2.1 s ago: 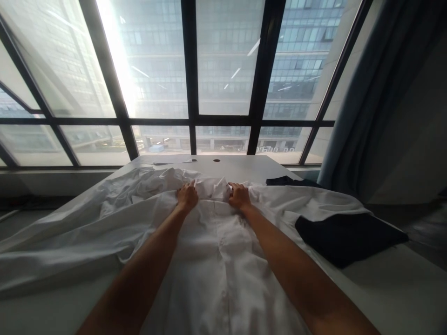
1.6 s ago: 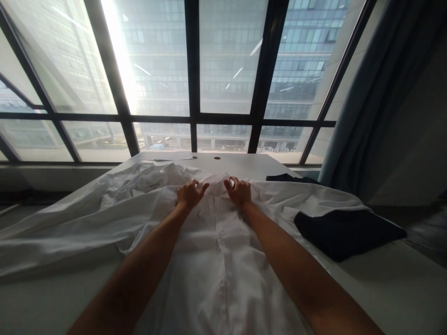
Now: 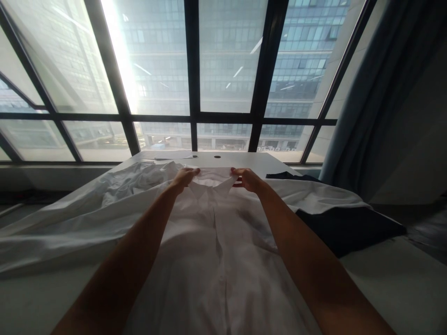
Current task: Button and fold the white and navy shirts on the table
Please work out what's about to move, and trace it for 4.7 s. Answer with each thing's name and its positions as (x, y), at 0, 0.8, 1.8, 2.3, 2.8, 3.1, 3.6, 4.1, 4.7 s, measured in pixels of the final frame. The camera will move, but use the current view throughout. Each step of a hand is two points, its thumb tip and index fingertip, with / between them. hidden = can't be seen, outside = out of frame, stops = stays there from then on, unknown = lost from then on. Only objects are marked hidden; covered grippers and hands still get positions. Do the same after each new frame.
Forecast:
right hand: (230, 170)/(230, 172) (234, 177)/(235, 174) (241, 174)/(240, 163) (236, 176)/(237, 171) (234, 172)/(233, 171) (232, 170)/(232, 171) (224, 173)/(228, 175) (233, 169)/(232, 170) (230, 194)/(227, 183)

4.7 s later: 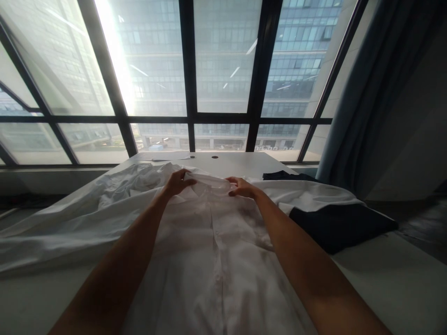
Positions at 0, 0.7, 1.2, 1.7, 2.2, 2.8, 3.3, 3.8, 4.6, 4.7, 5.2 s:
white long-sleeved button-up shirt: (216, 242) (215, 239) (214, 237) (216, 238) (214, 231) (216, 244) (216, 244) (220, 269) outside outside (228, 301)
left hand: (196, 182)/(192, 178) (196, 181)/(192, 174) (193, 172)/(187, 178) (168, 185)/(164, 180) (99, 212)/(92, 218) (161, 229)/(162, 233) outside unknown
right hand: (226, 194)/(223, 183) (221, 186)/(223, 179) (224, 173)/(225, 177) (270, 181)/(271, 181) (337, 191)/(334, 191) (286, 193)/(284, 191) (251, 268)/(251, 245) (253, 286)/(254, 254) (244, 287)/(243, 255) (235, 288)/(233, 253) (221, 240)/(221, 226)

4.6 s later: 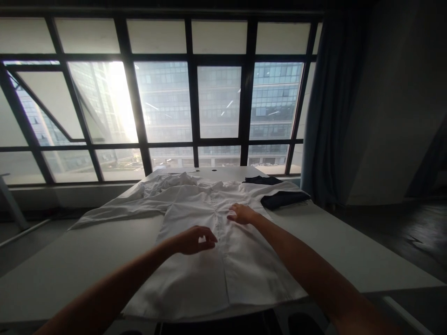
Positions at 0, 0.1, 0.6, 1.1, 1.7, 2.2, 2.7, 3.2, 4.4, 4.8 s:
white long-sleeved button-up shirt: (218, 224) (218, 224) (219, 218) (216, 206) stops
left hand: (213, 250)/(216, 246) (209, 236)/(212, 228) (201, 207)/(201, 203) (199, 186)/(204, 185) (201, 182)/(200, 181) (204, 180)/(202, 183) (204, 183)/(202, 185) (209, 180)/(209, 182) (215, 184)/(214, 184) (216, 185)/(217, 184)
right hand: (227, 217)/(228, 210) (223, 216)/(223, 208) (217, 202)/(218, 199) (207, 184)/(207, 186) (210, 187)/(211, 187) (220, 182)/(220, 184) (220, 183)/(221, 185) (223, 181)/(221, 182) (221, 183)/(219, 183) (226, 183)/(222, 183)

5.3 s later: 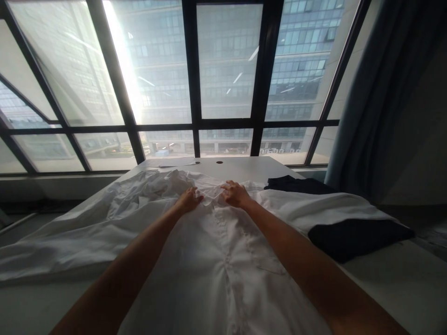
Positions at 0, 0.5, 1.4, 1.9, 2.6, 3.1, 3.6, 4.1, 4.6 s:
white long-sleeved button-up shirt: (223, 241) (222, 241) (227, 267) (226, 250) (226, 254) (225, 257) (228, 266) stops
left hand: (203, 195)/(199, 188) (204, 195)/(202, 187) (215, 228)/(218, 226) (215, 222)/(216, 222) (219, 220)/(219, 227) (223, 219)/(217, 229) (221, 220)/(219, 227) stops
right hand: (223, 193)/(221, 187) (218, 194)/(223, 186) (219, 224)/(223, 224) (218, 227)/(221, 223) (223, 213)/(224, 221) (220, 217)/(219, 220) (220, 221)/(220, 221) stops

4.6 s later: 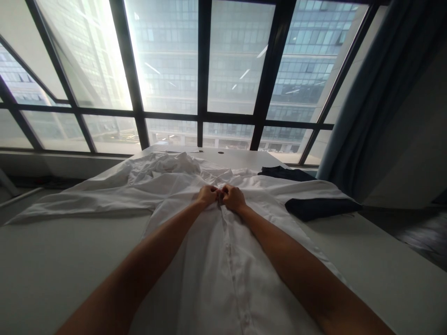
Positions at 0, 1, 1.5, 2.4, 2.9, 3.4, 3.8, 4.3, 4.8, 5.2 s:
white long-sleeved button-up shirt: (224, 225) (225, 226) (225, 225) (225, 225) (225, 225) (225, 225) (225, 224) (221, 214) (220, 206) (222, 203)
left hand: (219, 192)/(221, 195) (219, 194)/(219, 194) (219, 193)/(220, 193) (220, 191)/(221, 192) (218, 191)/(219, 188) (218, 191)/(219, 190) (222, 201)/(219, 191) (219, 189)/(216, 182) (217, 188)/(218, 184) (217, 196)/(218, 190)
right hand: (222, 193)/(221, 193) (224, 193)/(222, 194) (221, 193)/(220, 194) (219, 192)/(221, 193) (223, 192)/(221, 193) (220, 193)/(222, 196) (221, 195)/(222, 186) (219, 188)/(224, 180) (220, 186)/(223, 183) (219, 192)/(222, 187)

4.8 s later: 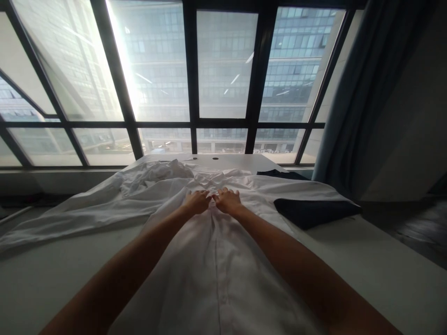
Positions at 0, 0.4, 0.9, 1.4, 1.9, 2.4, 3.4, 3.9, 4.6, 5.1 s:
white long-sleeved button-up shirt: (214, 219) (216, 215) (217, 226) (217, 228) (220, 228) (221, 230) (221, 229) (220, 228) (221, 231) (224, 242)
left hand: (210, 199)/(211, 194) (210, 209)/(212, 202) (212, 230)/(214, 232) (214, 229)/(214, 230) (218, 226)/(218, 235) (218, 228)/(218, 238) (221, 227)/(219, 239) (219, 229)/(219, 238) (220, 242)/(220, 234) (223, 277)/(225, 251)
right hand: (214, 197)/(217, 193) (213, 204)/(216, 198) (216, 228)/(219, 229) (220, 229)/(221, 230) (222, 229)/(221, 231) (224, 228)/(223, 230) (222, 231)/(219, 232) (221, 228)/(223, 234) (222, 243)/(226, 246) (237, 314)/(231, 273)

